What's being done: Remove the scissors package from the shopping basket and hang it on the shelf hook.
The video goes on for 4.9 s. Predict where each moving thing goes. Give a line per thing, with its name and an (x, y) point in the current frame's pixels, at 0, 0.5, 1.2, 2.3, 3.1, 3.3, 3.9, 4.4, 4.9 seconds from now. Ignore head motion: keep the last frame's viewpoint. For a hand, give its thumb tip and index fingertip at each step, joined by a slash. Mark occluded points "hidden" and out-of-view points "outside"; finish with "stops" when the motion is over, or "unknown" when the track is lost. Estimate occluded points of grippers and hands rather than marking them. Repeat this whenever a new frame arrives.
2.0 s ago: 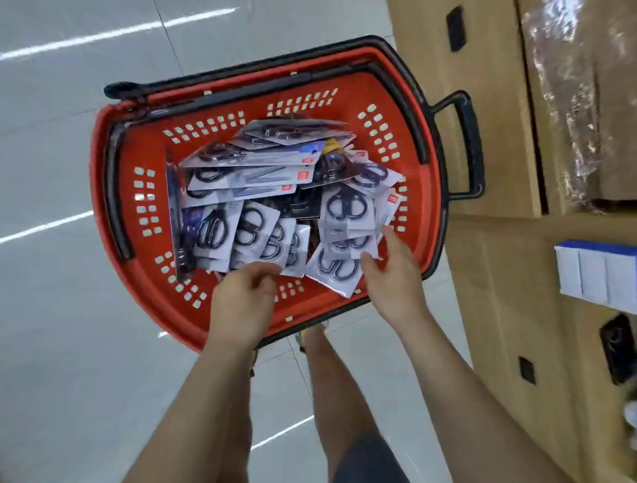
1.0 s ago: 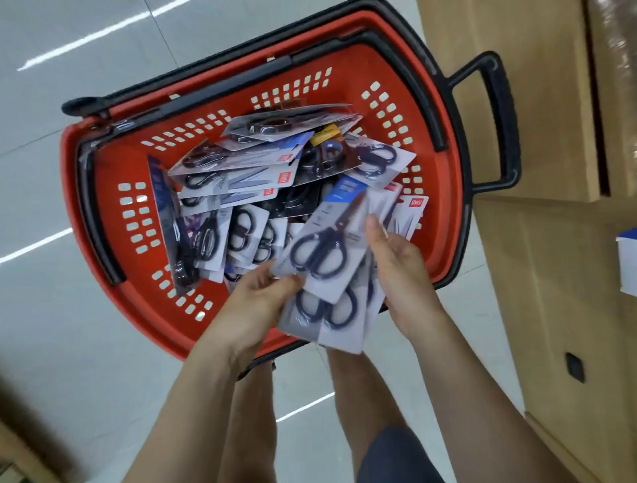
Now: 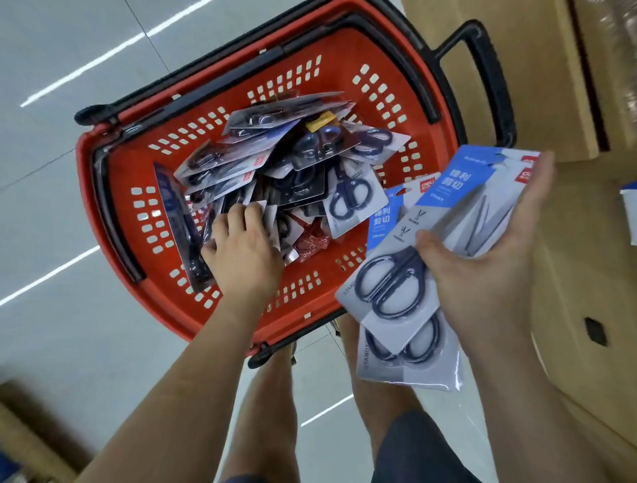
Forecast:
blue-white pack of black scissors: hidden (191, 223) (355, 191) hidden hidden hidden hidden hidden hidden
left hand: (268, 244)/(254, 210) (207, 240)/(209, 188) (332, 242)/(286, 176) unknown
right hand: (422, 236)/(520, 159) (413, 212)/(415, 204) (355, 217)/(363, 201) unknown

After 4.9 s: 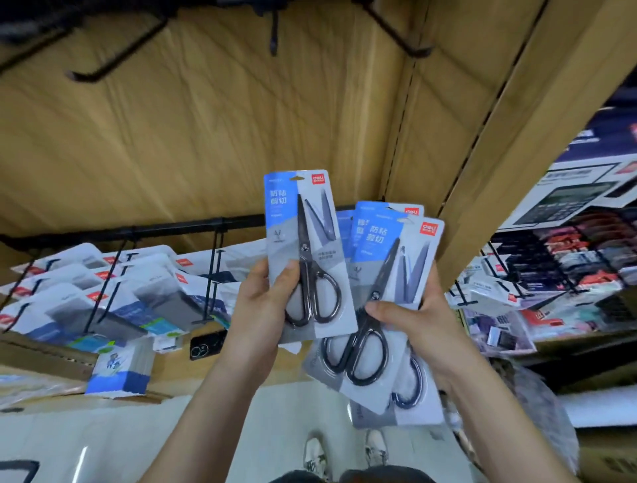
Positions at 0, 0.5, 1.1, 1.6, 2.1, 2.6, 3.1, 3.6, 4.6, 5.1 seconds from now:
blue-white pack of black scissors: (309, 254) (350, 241) (445, 180) (402, 150) (361, 77) (377, 28) (377, 28) (377, 28) (377, 28) hidden
blue-white pack of navy scissors: hidden hidden hidden hidden hidden hidden hidden (439, 181) (401, 129) (383, 58)
blue-white pack of black scissors: (381, 304) (450, 292) (500, 296) (512, 283) (487, 260) (396, 228) (343, 214) (336, 212) (283, 223) (303, 219)
left hand: (295, 263)/(302, 253) (317, 294)/(303, 265) (371, 209)/(375, 155) (350, 184)/(358, 116) (348, 137)/(349, 71) (412, 291)/(384, 219) (356, 248)/(339, 226) (353, 240)/(324, 212) (319, 317)/(275, 225) (332, 281)/(294, 217)
right hand: (366, 309)/(393, 247) (415, 302)/(490, 182) (429, 305)/(431, 251) (451, 310)/(453, 258) (432, 299)/(444, 236) (379, 248)/(454, 150) (406, 215)/(382, 225) (400, 241)/(399, 229) (411, 140)/(442, 135) (392, 176)/(395, 127)

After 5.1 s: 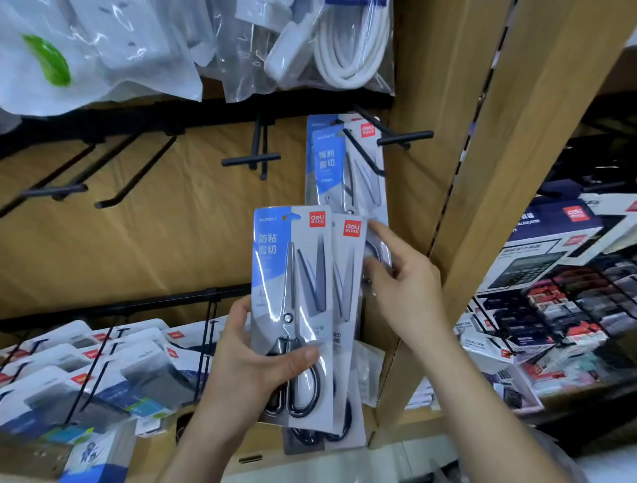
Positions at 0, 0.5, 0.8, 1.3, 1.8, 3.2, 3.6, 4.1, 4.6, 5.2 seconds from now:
blue-white pack of navy scissors: (350, 184) (341, 153) (341, 153) (341, 153) (341, 153) hidden hidden hidden hidden hidden
blue-white pack of black scissors: (292, 314) (299, 295) (315, 291) (313, 300) (376, 277) (347, 140) (347, 140) (347, 140) (347, 140) hidden
blue-white pack of navy scissors: hidden hidden hidden hidden hidden (426, 219) (436, 263) (408, 206) (390, 242) (344, 184)
blue-white pack of navy scissors: hidden hidden hidden (395, 319) (457, 289) (359, 303) (301, 315) (323, 330) (315, 332) (312, 317)
left hand: (322, 364)/(285, 300) (330, 327)/(292, 283) (305, 298)/(299, 279) (294, 306)/(297, 297) (342, 279)/(343, 260) (350, 240)/(346, 230) (297, 261)/(319, 229) (356, 241)/(364, 235) (342, 224)/(342, 248) (307, 248)/(314, 247)
right hand: (371, 256)/(370, 216) (350, 302)/(334, 284) (367, 316)/(354, 289) (412, 342)/(421, 296) (475, 334)/(462, 299) (410, 293)/(395, 279) (451, 285)/(451, 254) (426, 256)/(418, 243) (410, 253)/(389, 264) (373, 238)/(363, 239)

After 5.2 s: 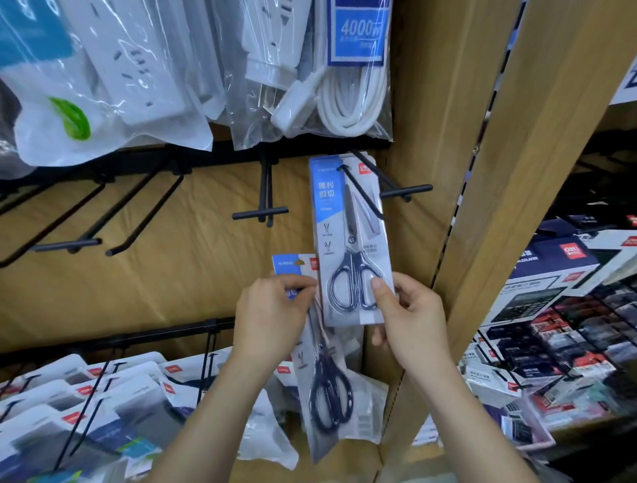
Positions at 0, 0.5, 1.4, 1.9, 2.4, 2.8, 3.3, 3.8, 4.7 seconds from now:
blue-white pack of navy scissors: (350, 239) (343, 197) (343, 197) (343, 197) hidden hidden hidden hidden hidden
blue-white pack of navy scissors: (314, 349) (306, 362) (376, 299) (360, 281) (337, 230) (337, 226) (337, 226) hidden hidden
left hand: (310, 285)/(317, 284) (279, 304)/(263, 269) (380, 216)/(386, 213) (347, 232)/(344, 204) (324, 210)/(320, 215) (296, 247)/(306, 250) outside unknown
right hand: (376, 276)/(366, 276) (353, 347)/(339, 346) (405, 341)/(373, 360) (399, 336)/(381, 340) (366, 315)/(378, 284) (376, 327)/(364, 317) (252, 449)/(233, 449) outside outside

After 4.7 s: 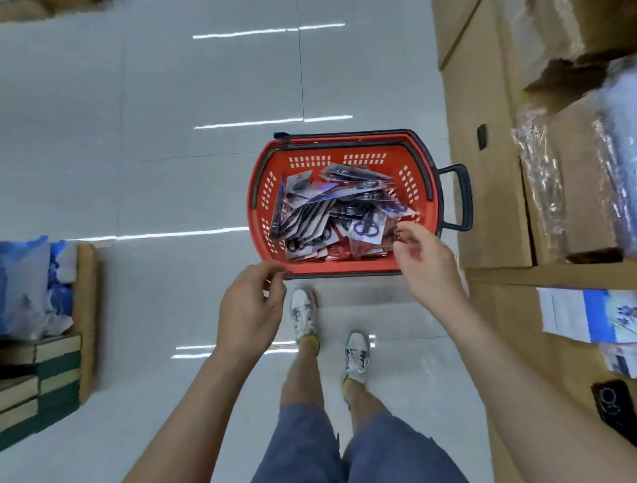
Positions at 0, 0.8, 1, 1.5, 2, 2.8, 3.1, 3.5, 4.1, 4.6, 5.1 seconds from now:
black and yellow scissors pack: hidden (362, 195) (356, 196) (387, 199) (392, 195) (382, 181) (376, 176) (414, 175) (446, 91) (518, 19) outside
blue-white pack of silver scissors: hidden (353, 186) (349, 190) (371, 217) (375, 209) (355, 212) (349, 202) (328, 185) (387, 189) (416, 224) outside
bunch of blue-white scissors packs: hidden hidden hidden (315, 162) (347, 195) (326, 188) (319, 178) (303, 149) (389, 58) hidden hidden
left hand: (274, 275)/(286, 267) (323, 199)/(328, 181) (317, 201)/(327, 186) (298, 176)/(309, 164) (349, 240)/(380, 227) (345, 216)/(346, 211) (340, 210)/(343, 203) (318, 189)/(321, 178) (381, 119)/(405, 63) (456, 43)/(458, 41) outside
right hand: (397, 243)/(396, 222) (369, 179)/(376, 183) (365, 185)/(374, 178) (394, 220)/(403, 195) (372, 212)/(382, 210) (380, 198)/(384, 218) (387, 206)/(390, 202) (418, 207)/(438, 185) (435, 149)/(447, 116) (443, 179)/(619, 59) outside

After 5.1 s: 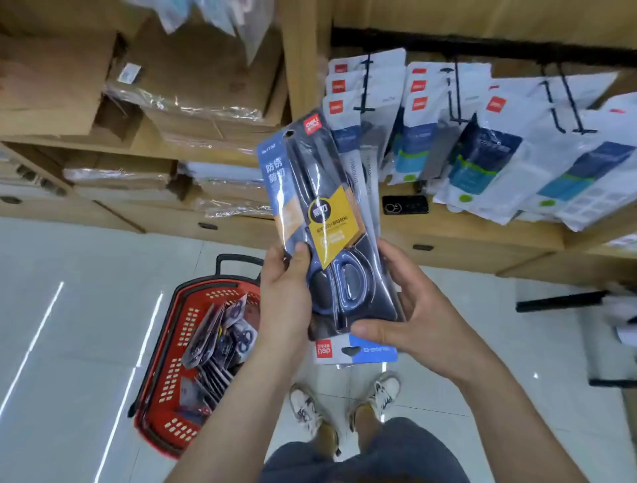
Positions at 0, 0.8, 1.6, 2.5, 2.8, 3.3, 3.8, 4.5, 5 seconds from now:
black and yellow scissors pack: (323, 224) outside outside outside outside outside outside outside outside
blue-white pack of silver scissors: (356, 351) outside outside outside outside outside outside outside outside
left hand: (302, 242)/(310, 243) outside outside outside outside outside outside outside outside
right hand: (347, 332)/(361, 242) outside outside outside outside outside outside outside outside

